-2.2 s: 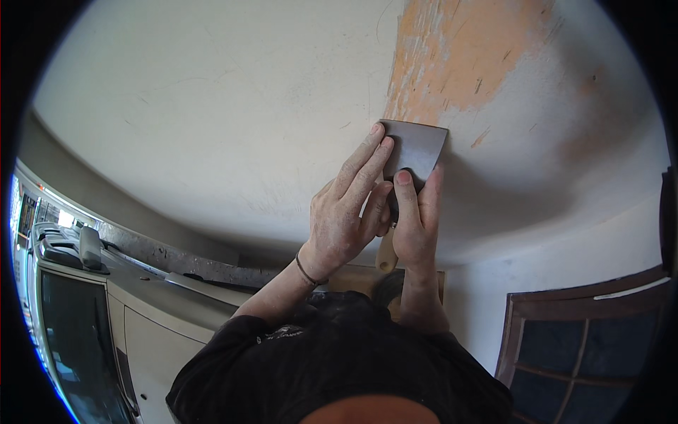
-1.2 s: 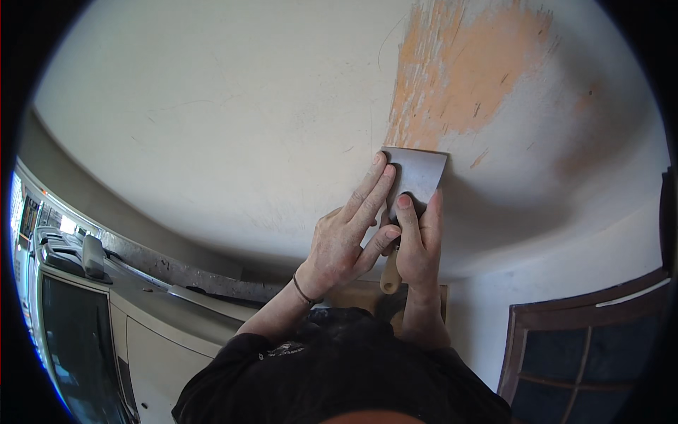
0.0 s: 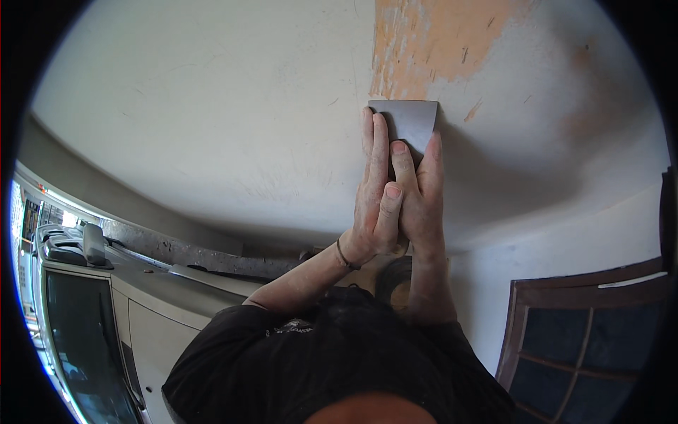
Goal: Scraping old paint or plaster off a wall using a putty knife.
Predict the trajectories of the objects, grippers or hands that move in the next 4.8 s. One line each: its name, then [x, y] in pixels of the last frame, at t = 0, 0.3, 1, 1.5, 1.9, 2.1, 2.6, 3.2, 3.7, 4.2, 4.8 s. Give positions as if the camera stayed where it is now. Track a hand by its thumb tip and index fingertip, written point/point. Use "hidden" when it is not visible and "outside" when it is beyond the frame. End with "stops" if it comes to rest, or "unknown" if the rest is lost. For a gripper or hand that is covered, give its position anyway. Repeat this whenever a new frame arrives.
metal putty knife with wooden handle: [404, 141] [394, 89] [399, 139] [399, 134] [402, 120] [398, 145] [405, 122] [415, 111] [423, 100] [410, 108] [421, 102]
left hand: [393, 183]/[373, 118] [390, 175]/[364, 89] [392, 187]/[367, 118] [395, 160]/[371, 104] [378, 163]/[365, 97] [386, 195]/[367, 128] [389, 165]/[378, 100] [395, 172]/[377, 102] [400, 152]/[384, 81] [396, 146]/[377, 80] [410, 136]/[389, 67]
right hand: [399, 144]/[408, 136] [392, 109]/[404, 97] [398, 144]/[403, 133] [399, 132]/[402, 117] [394, 129]/[401, 114] [393, 155]/[398, 144] [404, 130]/[411, 119] [409, 137]/[413, 129] [414, 119]/[419, 109] [412, 105]/[418, 101] [420, 102]/[428, 94]

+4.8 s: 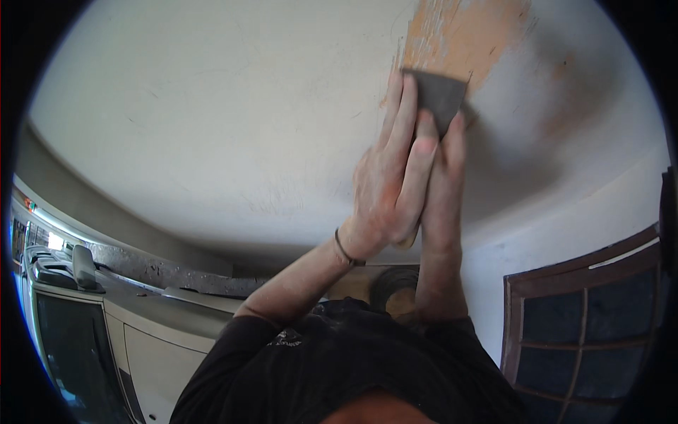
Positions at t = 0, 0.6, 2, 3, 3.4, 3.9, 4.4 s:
metal putty knife with wooden handle: [431, 112] [435, 104] [421, 102] [440, 62] [435, 88] [441, 64] [441, 71]
left hand: [426, 141]/[404, 81] [433, 132]/[403, 72] [419, 177]/[389, 122] [415, 143]/[412, 87] [417, 166]/[415, 109] [420, 156]/[421, 98] [426, 143]/[426, 87]
right hand: [431, 112]/[432, 105] [433, 105]/[435, 103] [423, 70]/[429, 71] [434, 40]/[437, 51] [428, 62]/[431, 70] [436, 48]/[439, 57] [439, 45]/[437, 54]

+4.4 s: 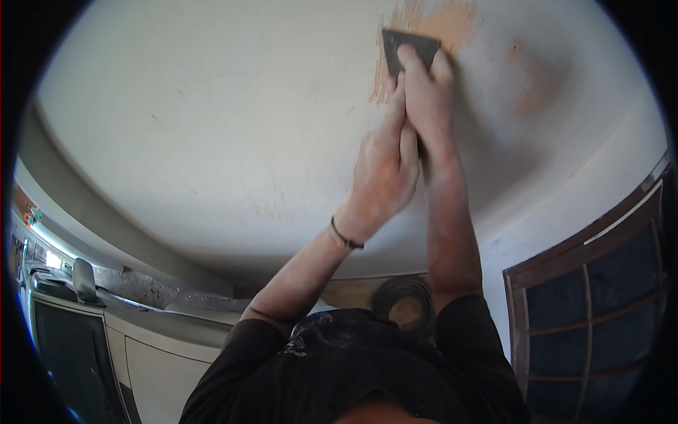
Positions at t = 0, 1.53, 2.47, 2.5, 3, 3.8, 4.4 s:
metal putty knife with wooden handle: [410, 69] [418, 47] [411, 77] [414, 70] [438, 135] [427, 138] [386, 148]
left hand: [404, 126]/[399, 83] [405, 112]/[407, 77] [401, 114]/[406, 78] [403, 110]/[407, 75] [387, 68]/[386, 25] [367, 60]/[359, 17] [370, 190]/[353, 154]
right hand: [407, 49]/[407, 58] [411, 39]/[414, 48] [406, 41]/[416, 49] [410, 35]/[418, 43] [447, 118]/[445, 105] [432, 127]/[430, 126] [390, 130]/[390, 127]

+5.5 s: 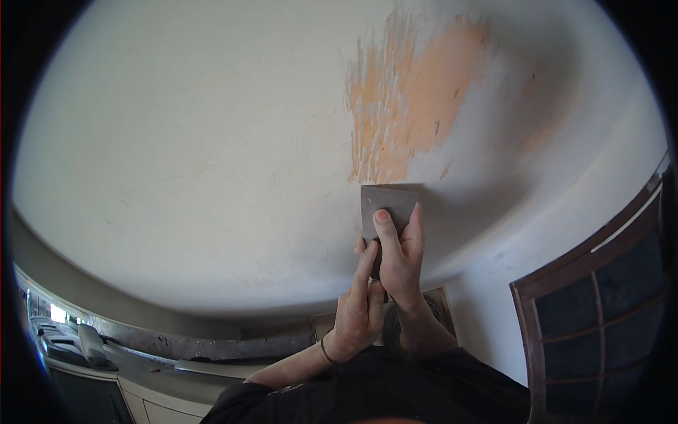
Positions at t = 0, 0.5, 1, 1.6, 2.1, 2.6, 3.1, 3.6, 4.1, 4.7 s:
metal putty knife with wooden handle: [388, 224] [384, 184] [397, 175] [397, 193] [398, 178] [402, 193] [404, 167] [386, 203] [391, 193] [389, 205]
left hand: [373, 283]/[365, 245] [378, 260]/[364, 227] [385, 245]/[377, 214] [401, 250]/[405, 235] [392, 239]/[399, 221] [400, 245]/[403, 223] [400, 242]/[397, 209] [390, 266]/[371, 220] [383, 268]/[377, 227] [388, 266]/[380, 228]
right hand: [379, 209]/[383, 205] [377, 160]/[380, 159] [394, 173]/[383, 169] [396, 183]/[390, 178] [394, 168]/[390, 166] [401, 171]/[395, 173] [404, 161]/[400, 156] [372, 180]/[385, 174] [374, 179]/[385, 170] [374, 186]/[383, 180]

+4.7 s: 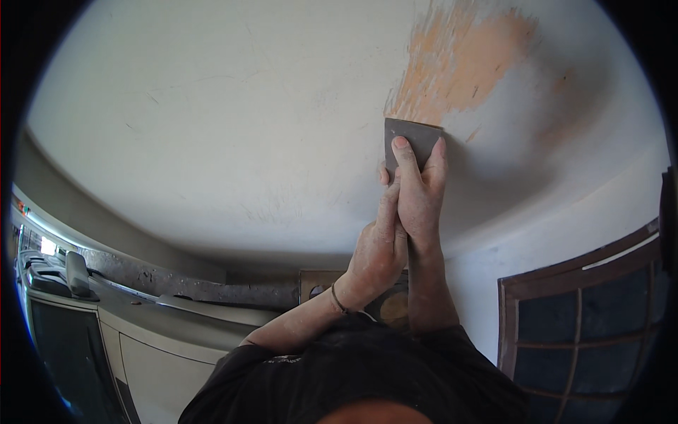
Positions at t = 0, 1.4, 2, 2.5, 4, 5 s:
metal putty knife with wooden handle: [410, 160] [436, 154] [407, 165] stops
left hand: [397, 220]/[396, 181] [383, 154]/[379, 96] [378, 179]/[392, 142] [367, 179]/[395, 142] [369, 246]/[401, 135] [375, 230]/[401, 125]
right hand: [400, 138]/[408, 137] [432, 172]/[419, 170] [401, 180]/[395, 163] [408, 166]/[404, 157] [413, 156]/[410, 148] [411, 147]/[410, 147]

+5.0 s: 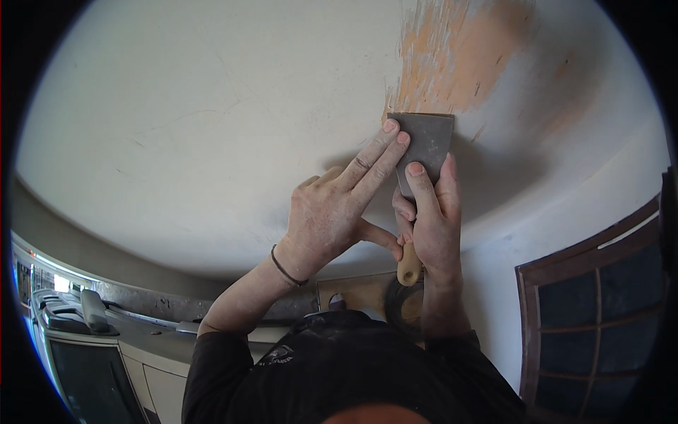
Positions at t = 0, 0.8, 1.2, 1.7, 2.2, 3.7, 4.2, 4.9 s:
metal putty knife with wooden handle: [418, 170] [424, 170] [428, 148] [429, 160] [437, 134] [426, 154] [430, 131] [429, 148]
left hand: [390, 243]/[405, 133] [396, 248]/[411, 133] [398, 232]/[409, 115] [399, 232]/[413, 113] [405, 226]/[419, 96] [399, 236]/[409, 116] [398, 215]/[412, 93] [396, 224]/[412, 103]
right hand: [418, 155]/[416, 154] [422, 157]/[418, 154] [423, 141]/[421, 139] [427, 140]/[424, 141] [433, 125]/[430, 127] [420, 145]/[421, 147] [421, 125]/[425, 130] [425, 128]/[425, 131]

